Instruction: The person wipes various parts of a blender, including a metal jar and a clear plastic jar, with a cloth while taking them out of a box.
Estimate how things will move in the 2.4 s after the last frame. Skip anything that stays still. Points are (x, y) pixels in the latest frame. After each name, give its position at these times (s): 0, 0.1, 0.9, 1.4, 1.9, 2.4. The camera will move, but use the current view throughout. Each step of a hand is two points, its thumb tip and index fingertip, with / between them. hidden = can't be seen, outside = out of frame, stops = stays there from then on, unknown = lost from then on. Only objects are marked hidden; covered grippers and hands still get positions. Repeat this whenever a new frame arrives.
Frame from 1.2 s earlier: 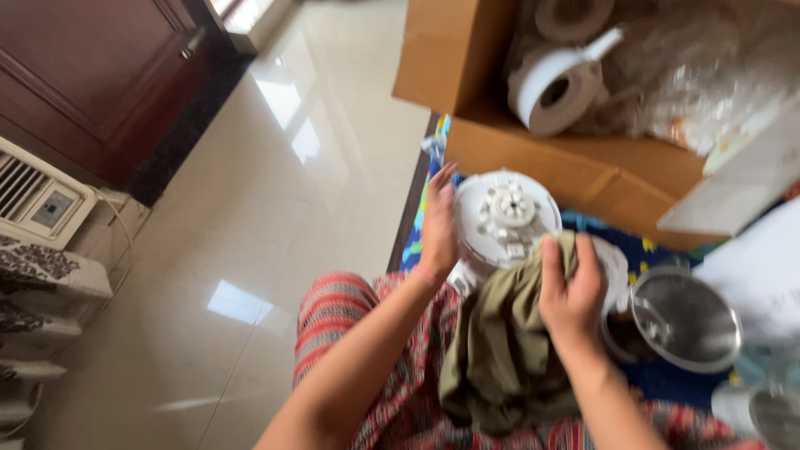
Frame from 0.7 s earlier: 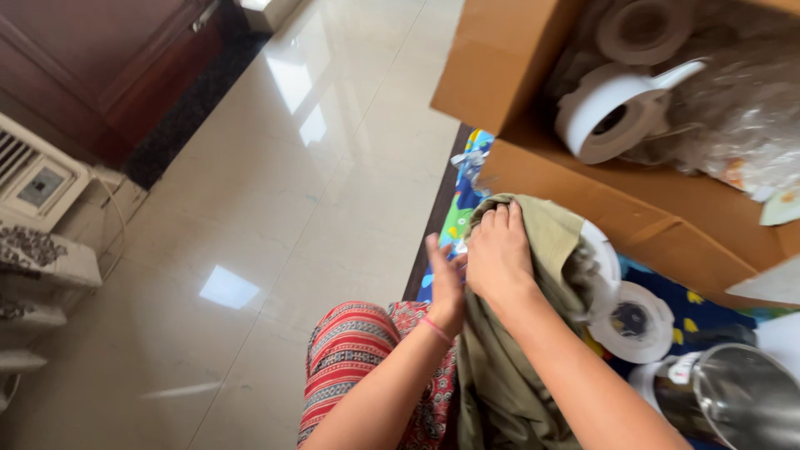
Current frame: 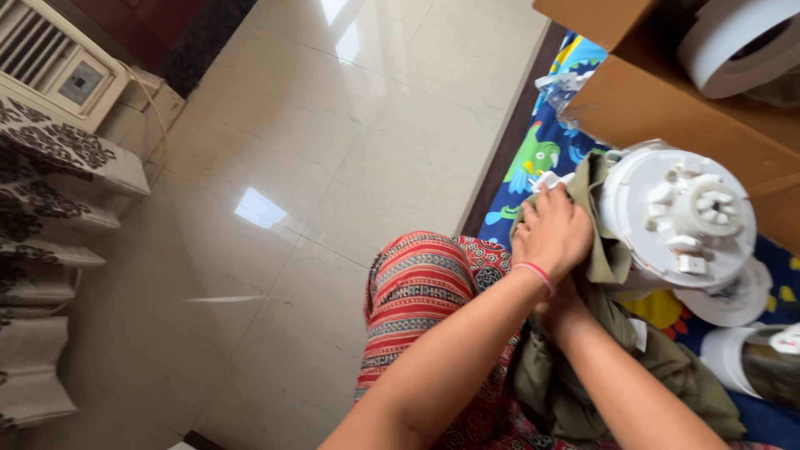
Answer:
olive green cloth: (606, 337) (607, 334) (614, 370) (618, 374) (627, 373) (687, 368)
left hand: (577, 206)/(557, 180) (574, 211)/(557, 185) (558, 262)/(538, 259) (544, 283)/(543, 274) (572, 264)/(569, 257) (657, 298)/(694, 247)
right hand: (526, 257)/(528, 230) (525, 270)/(523, 243) (639, 325)/(631, 313) (560, 324)/(577, 294) (564, 329)/(588, 294) (662, 311)/(705, 292)

